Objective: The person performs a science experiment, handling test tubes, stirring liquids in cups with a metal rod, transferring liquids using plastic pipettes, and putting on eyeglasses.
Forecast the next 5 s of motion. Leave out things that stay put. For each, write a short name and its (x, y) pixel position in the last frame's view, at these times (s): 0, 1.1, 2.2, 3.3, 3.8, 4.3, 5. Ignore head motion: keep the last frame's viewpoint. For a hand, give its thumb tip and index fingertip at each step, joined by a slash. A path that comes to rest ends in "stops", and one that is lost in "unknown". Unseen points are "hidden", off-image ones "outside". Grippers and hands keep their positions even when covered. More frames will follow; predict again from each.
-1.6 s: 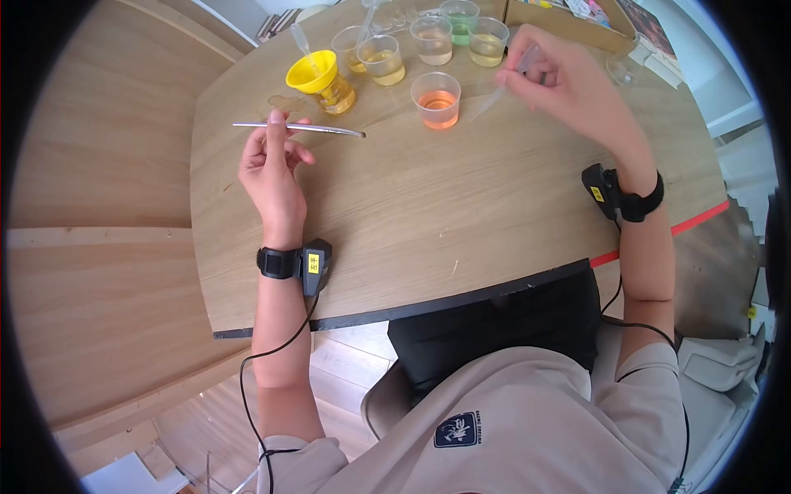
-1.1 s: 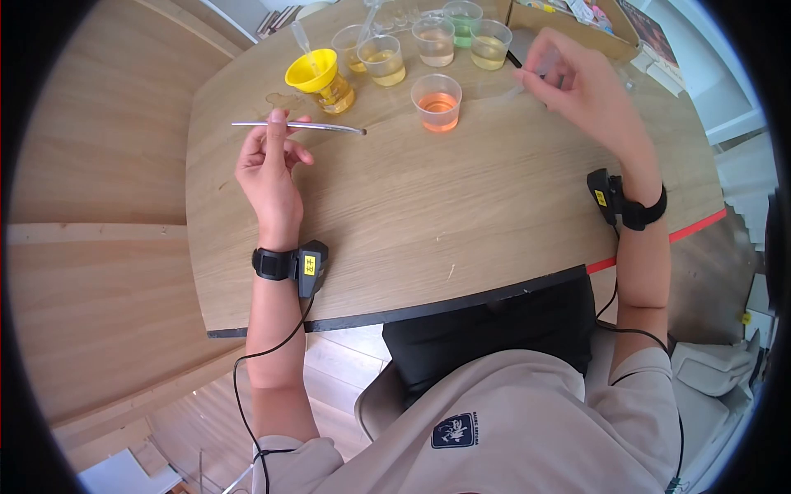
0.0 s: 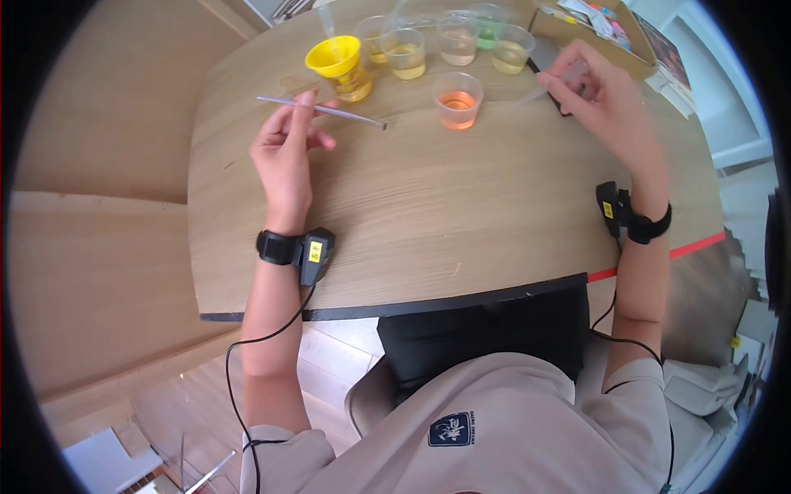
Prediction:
clear plastic pipette: (544, 89) (550, 98) (578, 106) (562, 102) (544, 98) (564, 94) (547, 95)
right hand: (549, 78)/(566, 80) (559, 84)/(572, 82) (574, 95)/(590, 88) (560, 88)/(579, 84) (547, 87)/(566, 81) (569, 88)/(589, 85) (552, 85)/(567, 77)

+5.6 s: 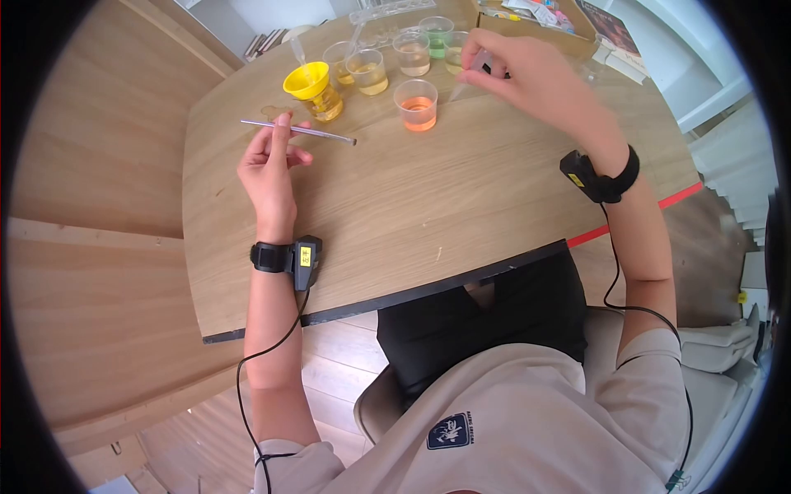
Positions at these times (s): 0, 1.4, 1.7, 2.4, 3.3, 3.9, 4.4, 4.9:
clear plastic pipette: (466, 82) (472, 87) (472, 84) (458, 71) (475, 67) (470, 69) (466, 71) (491, 64)
right hand: (473, 74)/(482, 67) (475, 82)/(484, 75) (477, 78)/(487, 72) (462, 69)/(471, 59) (479, 64)/(489, 54) (474, 66)/(484, 57) (466, 66)/(479, 56) (485, 56)/(497, 45)

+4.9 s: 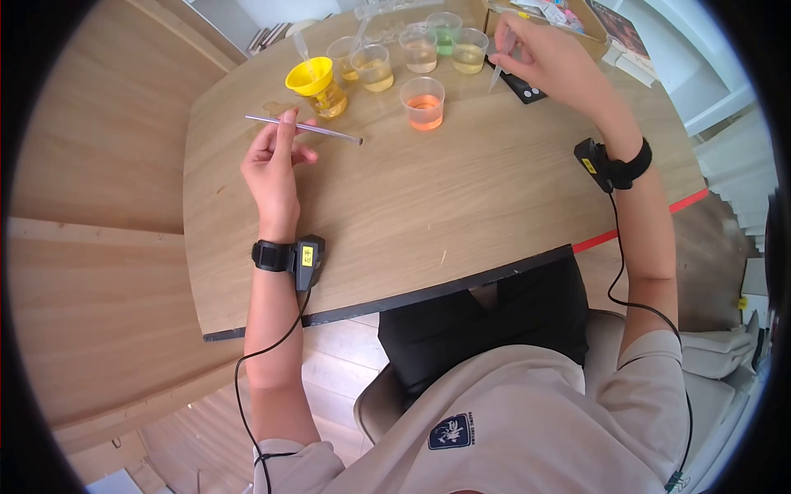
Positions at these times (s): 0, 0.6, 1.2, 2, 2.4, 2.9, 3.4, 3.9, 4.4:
clear plastic pipette: (501, 63) (480, 69) (500, 69) (502, 72) (501, 69) (502, 70) (501, 68) (498, 67) (502, 53)
right hand: (495, 55)/(507, 44) (482, 66)/(492, 53) (500, 66)/(511, 54) (497, 70)/(511, 56) (494, 70)/(508, 56) (495, 70)/(511, 57) (496, 70)/(503, 45) (493, 64)/(495, 41) (520, 33)/(511, 50)

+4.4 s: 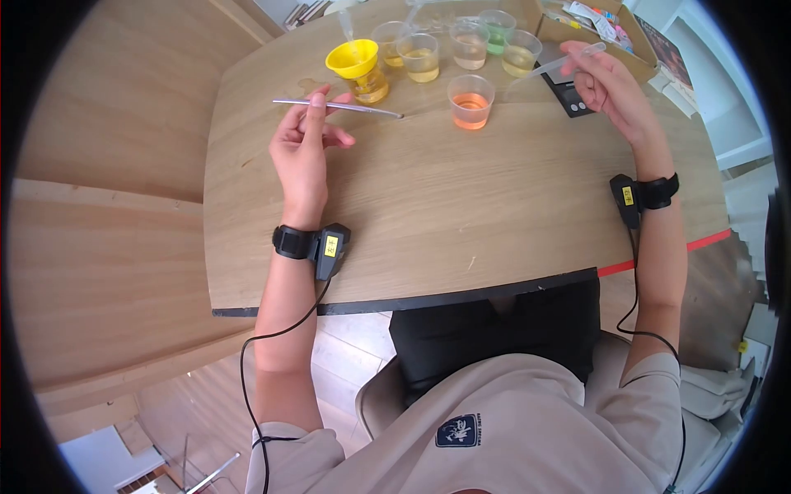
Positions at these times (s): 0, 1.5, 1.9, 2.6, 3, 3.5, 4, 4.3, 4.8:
metal stirring rod: (337, 105) (357, 82) (357, 83) (370, 92) (369, 93) (366, 94) (356, 93) (344, 87) (491, 92)
clear plastic pipette: (557, 63) (565, 67) (544, 86) (547, 89) (543, 89) (538, 89) (524, 93) (550, 78) (572, 56)
plastic cup of orange liquid: (471, 103) (471, 103) (471, 103) (471, 103) (468, 102) (464, 102) (449, 104) stops
left hand: (318, 97)/(329, 91) (323, 73)/(341, 79) (322, 74)/(341, 81) (349, 74)/(357, 92) (345, 76)/(355, 92) (342, 78)/(353, 91) (329, 79)/(344, 89) (311, 78)/(329, 81) (487, 81)/(488, 72)
right hand: (578, 46)/(566, 61) (580, 52)/(571, 50) (557, 74)/(556, 76) (564, 80)/(562, 82) unknown

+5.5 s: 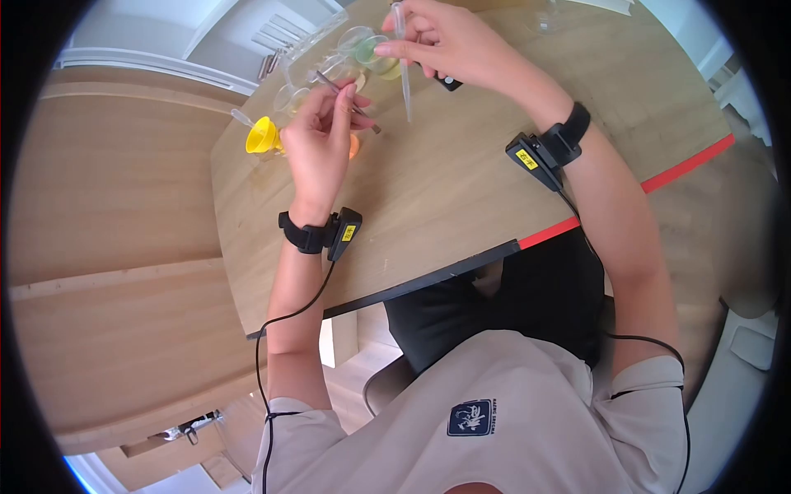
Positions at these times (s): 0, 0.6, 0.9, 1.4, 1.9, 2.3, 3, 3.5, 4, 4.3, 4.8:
metal stirring rod: (349, 100) (276, 124) (263, 135) (231, 180) (223, 188) (229, 184) stops
clear plastic pipette: (403, 59) (403, 70) (395, 63) (316, 93) (327, 118) (322, 112) (323, 116) (318, 114) (317, 117) stops
left hand: (350, 92)/(355, 83) (253, 117)/(261, 108) (250, 131)/(257, 127) (209, 190)/(223, 183) (202, 196)/(217, 190) (208, 193)/(224, 188) stops
right hand: (388, 47)/(403, 38) (387, 56)/(404, 46) (388, 51)/(404, 48) (307, 84)/(317, 73) (321, 118)/(327, 107) (316, 110)/(323, 102) (318, 113)/(321, 110) (313, 110)/(320, 103) (309, 111)/(318, 106) stops

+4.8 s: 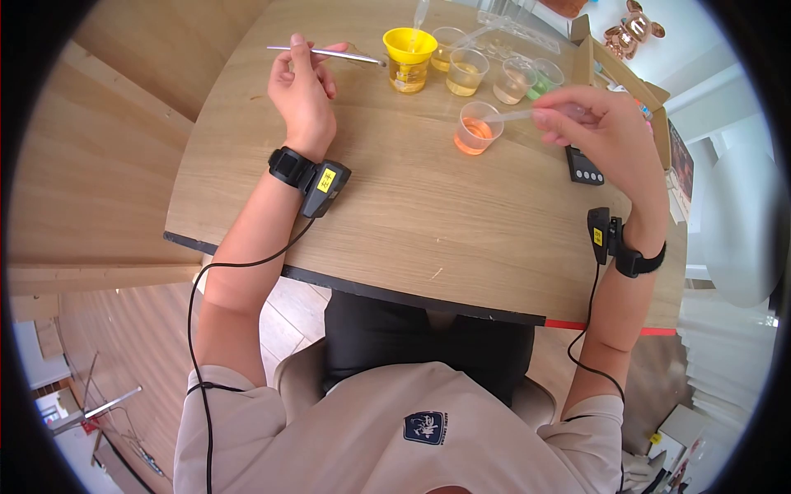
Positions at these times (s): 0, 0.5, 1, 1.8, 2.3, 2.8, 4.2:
metal stirring rod: (326, 52) (325, 52) (327, 52) (315, 64) (306, 69) (330, 58) (421, 226)
clear plastic pipette: (534, 114) (534, 115) (534, 114) (551, 119) (548, 109) (552, 110) (668, 178)
left hand: (297, 36)/(312, 50) (295, 36)/(311, 50) (298, 40)/(316, 49) (315, 50)/(323, 24) (313, 47)/(314, 34) (305, 33)/(328, 31) (432, 250)/(446, 235)
right hand: (546, 112)/(543, 109) (545, 117)/(541, 112) (549, 116)/(543, 111) (561, 124)/(555, 106) (560, 117)/(552, 96) (569, 116)/(559, 104) (667, 212)/(653, 174)

